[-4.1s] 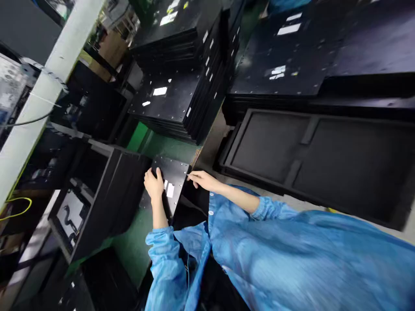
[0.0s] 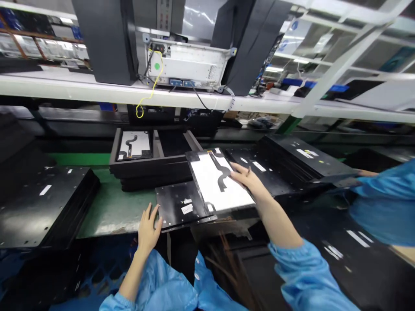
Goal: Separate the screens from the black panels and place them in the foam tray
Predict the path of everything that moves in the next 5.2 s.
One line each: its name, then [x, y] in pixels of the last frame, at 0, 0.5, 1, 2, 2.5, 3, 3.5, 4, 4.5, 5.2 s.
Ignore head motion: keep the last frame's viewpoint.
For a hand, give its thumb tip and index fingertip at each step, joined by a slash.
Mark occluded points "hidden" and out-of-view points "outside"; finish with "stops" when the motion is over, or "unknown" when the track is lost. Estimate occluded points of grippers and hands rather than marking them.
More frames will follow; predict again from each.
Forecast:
black panel with white labels: [183, 205] [183, 205] [183, 203] [189, 214] [218, 222] [271, 237] [331, 191] [296, 172] [272, 165] [268, 161]
silver-backed screen with ribbon cable: [219, 180] [175, 139] stops
right hand: [227, 171]/[224, 163] [180, 133]/[183, 131] [207, 189]/[209, 187] [211, 226]/[212, 234] unknown

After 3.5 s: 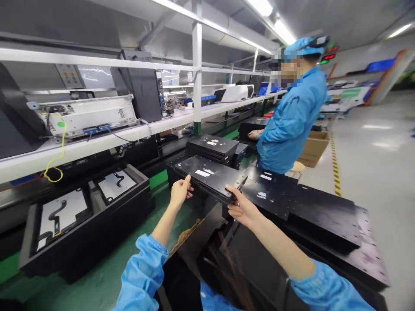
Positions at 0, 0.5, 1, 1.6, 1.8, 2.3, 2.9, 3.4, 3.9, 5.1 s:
black panel with white labels: [207, 175] [201, 172] [196, 171] [190, 169] [196, 166] stops
black panel with one small white label: outside outside outside outside outside outside outside outside [151, 249] [151, 246]
right hand: [224, 188]/[232, 199] [226, 188]/[229, 198] [213, 180]/[221, 189] [209, 177]/[215, 185] [203, 195]/[206, 199] [160, 296]/[166, 301] [162, 301]/outside [165, 277]/[167, 290] [190, 261]/[188, 270] [179, 248]/[176, 258]

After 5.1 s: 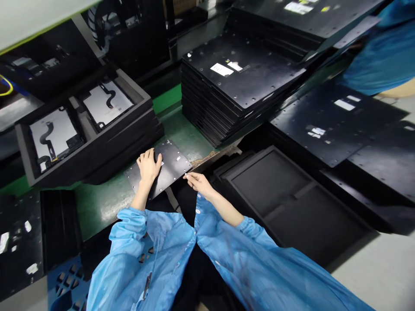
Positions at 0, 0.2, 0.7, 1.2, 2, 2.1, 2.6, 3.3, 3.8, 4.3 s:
black panel with one small white label: [160, 168] [160, 169] [160, 168] [160, 168] [130, 186] [128, 190] [128, 196] [121, 209] stops
silver-backed screen with ribbon cable: hidden hidden hidden hidden [163, 163] [164, 168] [166, 189] [253, 144] [221, 58] [152, 203]
left hand: [159, 155]/[154, 149] [159, 156]/[154, 149] [161, 156]/[154, 149] [166, 187]/[170, 172] [149, 169]/[152, 159] [149, 169]/[152, 160] [152, 172]/[156, 163] [156, 189]/[156, 181] [149, 192]/[146, 183] [134, 209]/[145, 194]
right hand: [186, 175]/[183, 179] [186, 176]/[183, 179] [184, 176]/[184, 181] [185, 177]/[185, 179] [165, 186]/[158, 179] [163, 184]/[157, 181] [182, 187]/[177, 185] [277, 143]/[270, 142] [230, 34]/[233, 35] [145, 186]/[147, 173]

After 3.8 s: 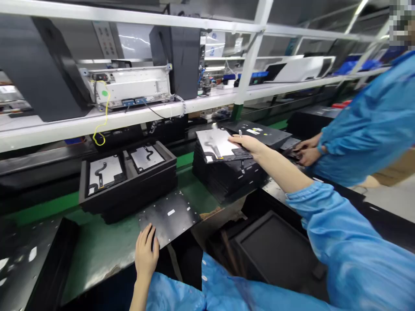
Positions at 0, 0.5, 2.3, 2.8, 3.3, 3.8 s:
silver-backed screen with ribbon cable: [222, 145] [165, 242] hidden [160, 267] [161, 244] [144, 157]
dark two-compartment foam tray: [282, 255] [282, 255] [141, 159] [131, 162] [138, 159] [138, 159]
left hand: [156, 239]/[156, 227] [145, 247]/[155, 236] unknown
right hand: [225, 138]/[227, 138] [168, 216]/[166, 209] [145, 191]/[136, 183] [138, 179]/[129, 169] [176, 231]/[171, 221] [152, 153]/[157, 151]

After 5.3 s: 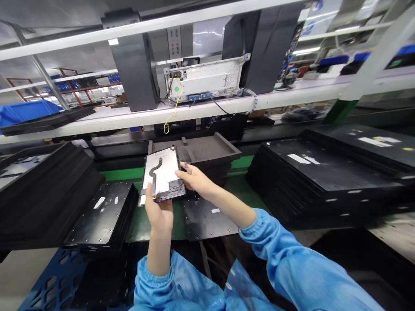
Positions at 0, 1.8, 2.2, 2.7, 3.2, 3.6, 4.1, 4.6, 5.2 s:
silver-backed screen with ribbon cable: [161, 175] [155, 146] [162, 152] [171, 152] [166, 151] stops
left hand: [150, 183]/[154, 174] [176, 146]/[174, 143] [178, 150]/[180, 139] [187, 155]/[188, 148] [193, 166]/[184, 154] [195, 160]/[184, 153] [191, 171]/[192, 159] [189, 169]/[189, 163] [184, 169]/[185, 164]

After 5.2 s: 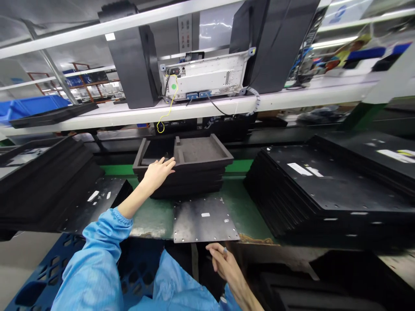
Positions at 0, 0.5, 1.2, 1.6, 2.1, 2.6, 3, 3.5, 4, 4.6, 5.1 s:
black panel with torn white stickers: [94, 205] [94, 205] [94, 205] [94, 205] [90, 208] [87, 207] [89, 212] [126, 241] [200, 221] [204, 216] [205, 213]
left hand: [173, 171]/[176, 165] [171, 170]/[173, 161] [155, 191]/[153, 177] [105, 221]/[96, 210] [106, 227]/[104, 216] [102, 227]/[102, 216] [104, 236]/[103, 223] [124, 300]/[131, 282] [171, 256]/[182, 245] [189, 239]/[177, 215] [201, 226]/[196, 205]
right hand: [210, 248]/[205, 250] [214, 252]/[208, 254] [210, 262]/[207, 262] [209, 254]/[207, 255] [124, 250]/[122, 251] [122, 237]/[123, 237] [106, 212]/[111, 216] [138, 254]/[145, 251] [197, 242]/[200, 257] [203, 240]/[200, 249] [235, 258]/[232, 255]

